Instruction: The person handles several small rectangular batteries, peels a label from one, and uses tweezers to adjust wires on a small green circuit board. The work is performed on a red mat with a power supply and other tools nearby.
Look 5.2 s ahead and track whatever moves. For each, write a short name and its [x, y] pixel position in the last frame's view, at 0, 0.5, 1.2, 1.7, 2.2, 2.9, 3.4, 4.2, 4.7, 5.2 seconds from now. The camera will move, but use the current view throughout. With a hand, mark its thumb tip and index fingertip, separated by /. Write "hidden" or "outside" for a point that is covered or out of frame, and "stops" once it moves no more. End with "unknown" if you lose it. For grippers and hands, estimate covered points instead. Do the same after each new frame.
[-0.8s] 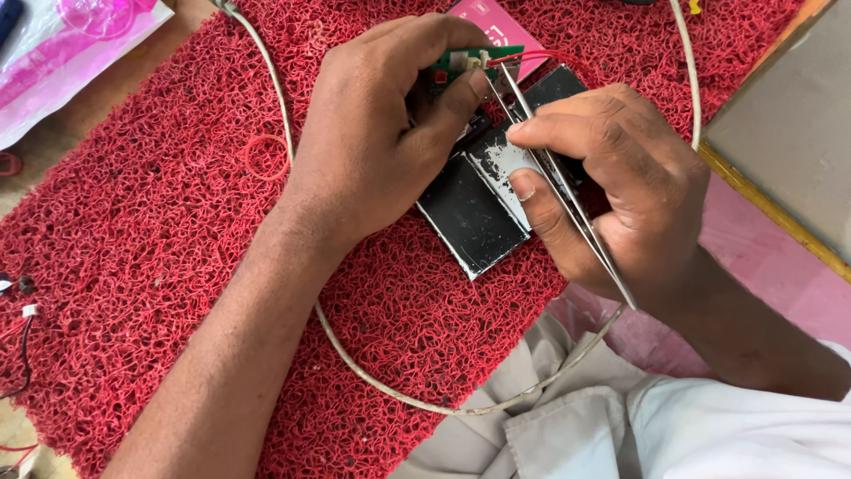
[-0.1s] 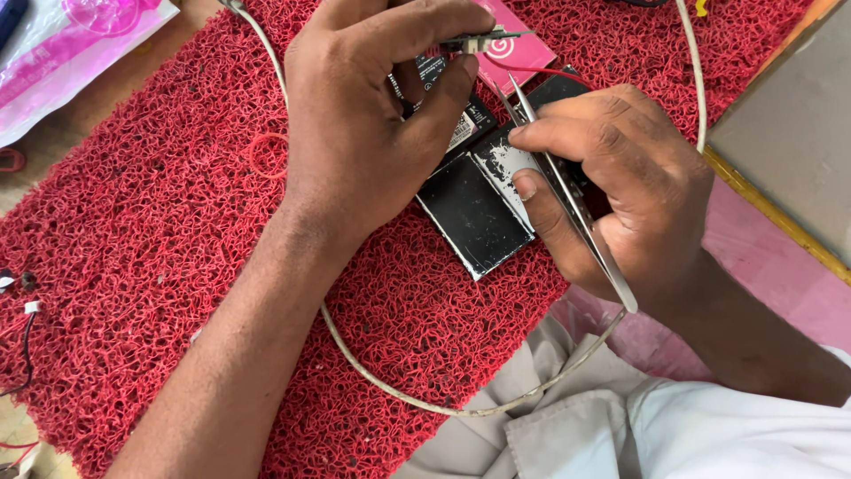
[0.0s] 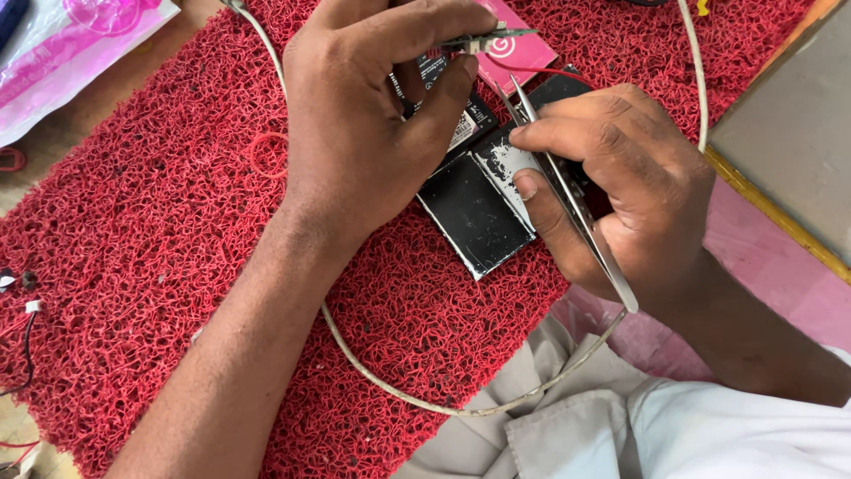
small green circuit board with red wires: [481, 39] [487, 43] [489, 66] stops
left hand: [465, 61]/[476, 18] [460, 66]/[474, 32] [481, 88]/[491, 42] [479, 86]/[489, 47] [481, 85]/[488, 52] [477, 92]/[479, 49] [480, 89]/[473, 64] [469, 86]/[464, 65] [469, 90]/[466, 61] [471, 91]/[470, 59]
right hand: [514, 166]/[530, 139] [517, 167]/[525, 142] [517, 169]/[525, 146] [517, 172]/[524, 144] [517, 172]/[525, 149] [526, 173]/[525, 152] stops

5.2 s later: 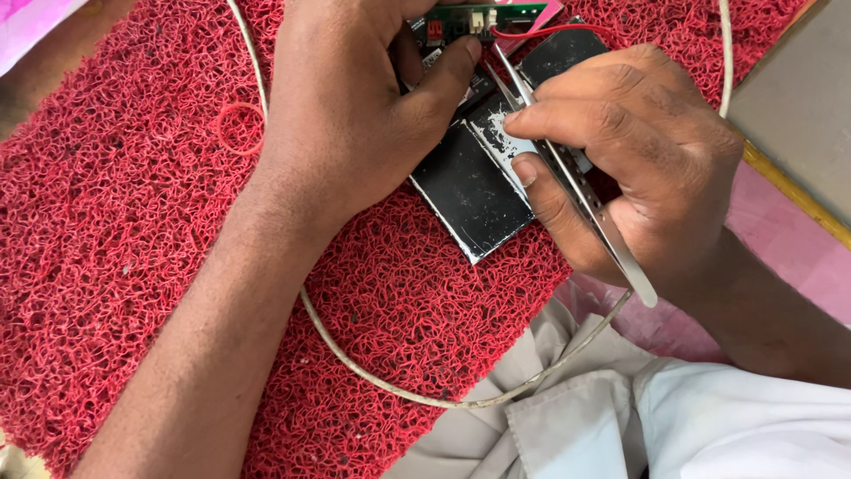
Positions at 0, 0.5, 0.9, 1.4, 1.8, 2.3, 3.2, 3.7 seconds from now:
small green circuit board with red wires: [483, 19] [481, 20] [480, 20] [474, 25] [470, 28] [472, 37] [475, 62] [478, 21]
metal tweezers: [573, 178] [573, 177] [572, 178] [577, 169] [578, 173] [570, 177] [588, 195] [575, 193]
left hand: [465, 53]/[465, 14] [465, 51]/[464, 12] [462, 54]/[464, 8] [450, 45]/[429, 53] [464, 59]/[442, 36] [472, 62]/[446, 21] [459, 75]/[462, 46] [474, 55]/outside
right hand: [528, 147]/[529, 128] [527, 147]/[528, 128] [528, 147]/[529, 129] [550, 151]/[529, 138] [539, 151]/[526, 139] [515, 146]/[513, 136] [514, 160]/[514, 142] [518, 160]/[511, 140]

